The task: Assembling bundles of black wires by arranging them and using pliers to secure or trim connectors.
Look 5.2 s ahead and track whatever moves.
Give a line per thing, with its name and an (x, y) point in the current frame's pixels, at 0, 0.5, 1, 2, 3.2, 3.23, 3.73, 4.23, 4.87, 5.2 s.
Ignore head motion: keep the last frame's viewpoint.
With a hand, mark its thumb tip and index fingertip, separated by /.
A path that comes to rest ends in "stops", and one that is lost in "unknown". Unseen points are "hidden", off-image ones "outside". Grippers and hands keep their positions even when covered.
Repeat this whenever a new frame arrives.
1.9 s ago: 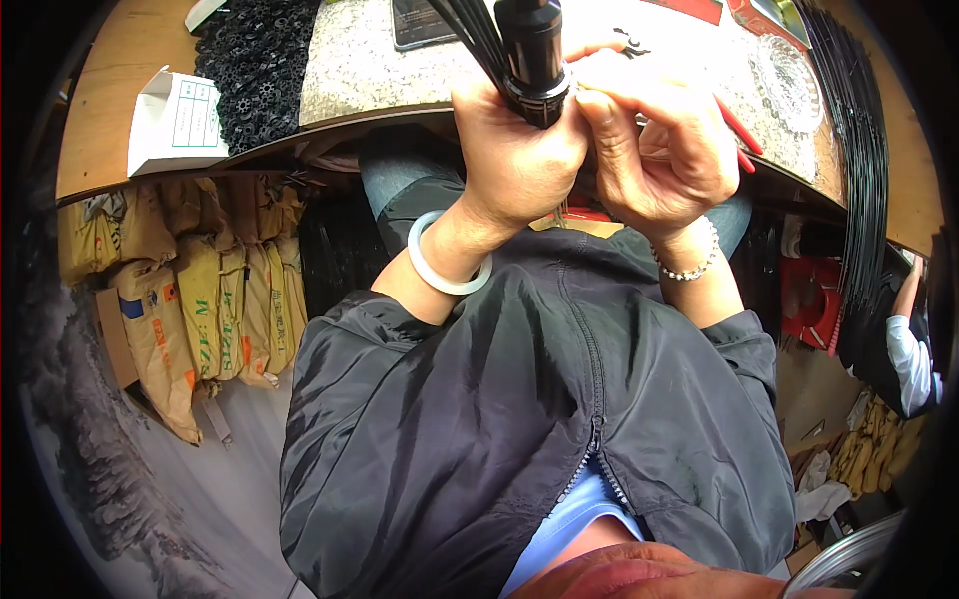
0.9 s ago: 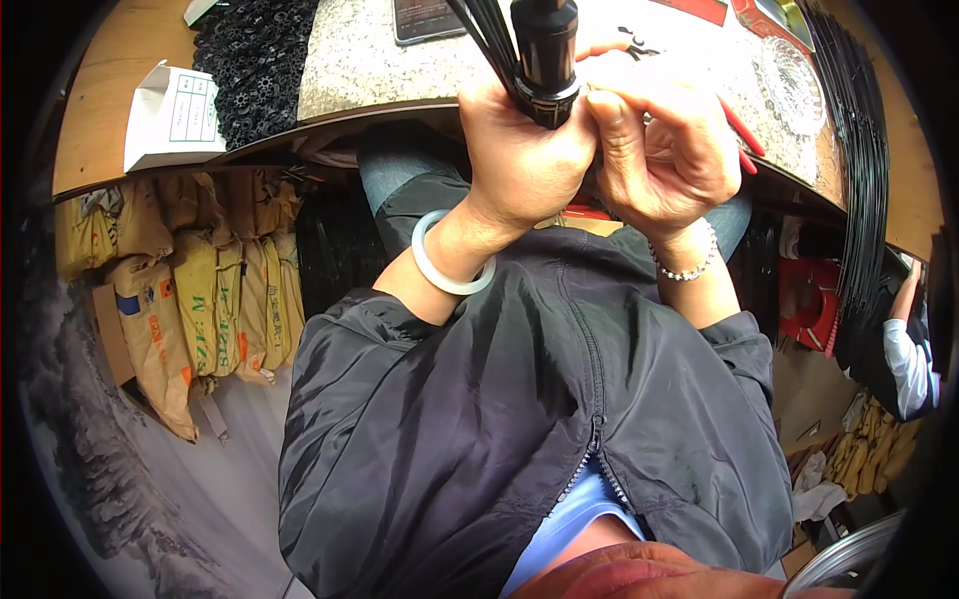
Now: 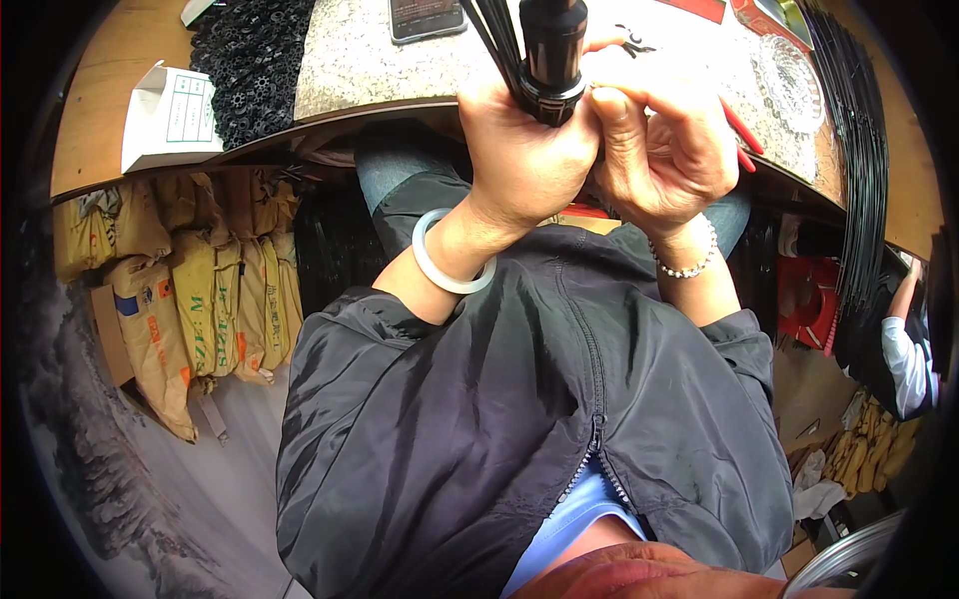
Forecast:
black umbrella shaft with wire ribs: (550, 67) (557, 67) (534, 66) (549, 62) (562, 65) (560, 65) (568, 66) (573, 73) (540, 63) (550, 65)
red-handled end-cutting pliers: (715, 99) (715, 99) (715, 99) (717, 89) (686, 169) (688, 170) (689, 172) (676, 176) (738, 69) (756, 128)
left hand: (613, 78)/(608, 44) (607, 80)/(608, 53) (624, 70)/(623, 44) (610, 73)/(604, 61) (606, 87)/(608, 60) (607, 89)/(609, 63) (609, 88)/(604, 70) (634, 92)/(610, 81) (630, 81)/(623, 75) (635, 89)/(624, 85)
right hand: (591, 92)/(612, 78) (596, 91)/(619, 80) (658, 61)/(634, 55) (734, 135)/(722, 123) (737, 215)/(718, 227) (737, 215)/(715, 227) (744, 217)/(704, 209) (716, 213)/(703, 235) (647, 107)/(654, 73) (641, 106)/(650, 88)

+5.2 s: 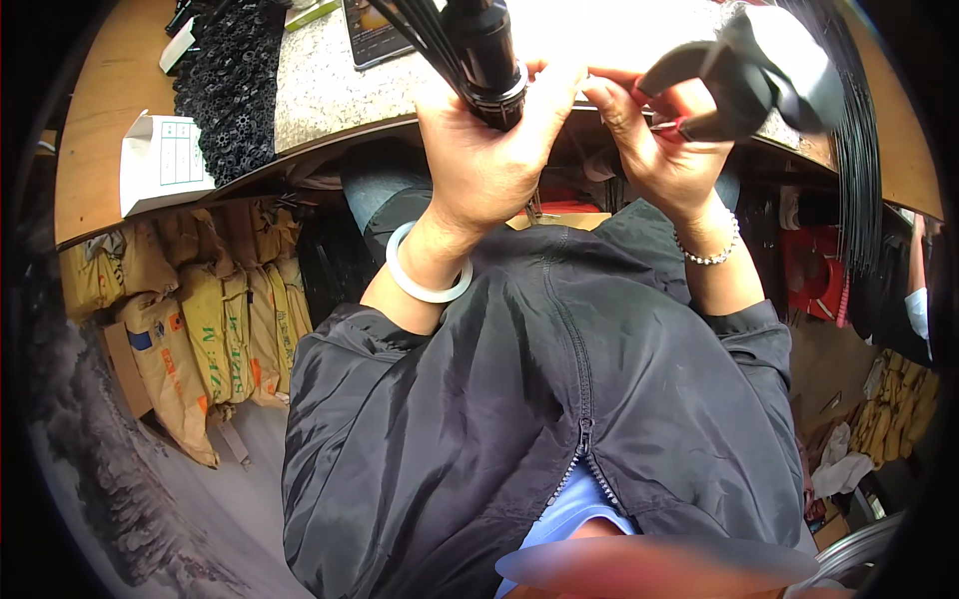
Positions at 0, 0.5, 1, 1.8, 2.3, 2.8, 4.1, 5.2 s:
black umbrella shaft with wire ribs: (485, 72) (488, 73) (487, 73) (494, 72) (424, 51) (459, 55) (479, 63) (450, 55)
red-handled end-cutting pliers: (701, 93) (626, 268) (653, 256) (711, 215) (618, 114) (619, 125) (647, 152) (631, 143)
left hand: (573, 78)/(562, 77) (571, 74)/(566, 41) (558, 83)/(564, 49) (563, 88)/(557, 53) (503, 36)/(514, 19) (529, 65)/(551, 42) (552, 90)/(572, 61) (537, 63)/(556, 48)
right hand: (586, 94)/(593, 75) (537, 118)/(560, 97) (527, 117)/(556, 89) (541, 106)/(553, 80) (636, 159)/(596, 146) (644, 176)/(638, 184) (695, 200)/(647, 165) (664, 183)/(624, 160)

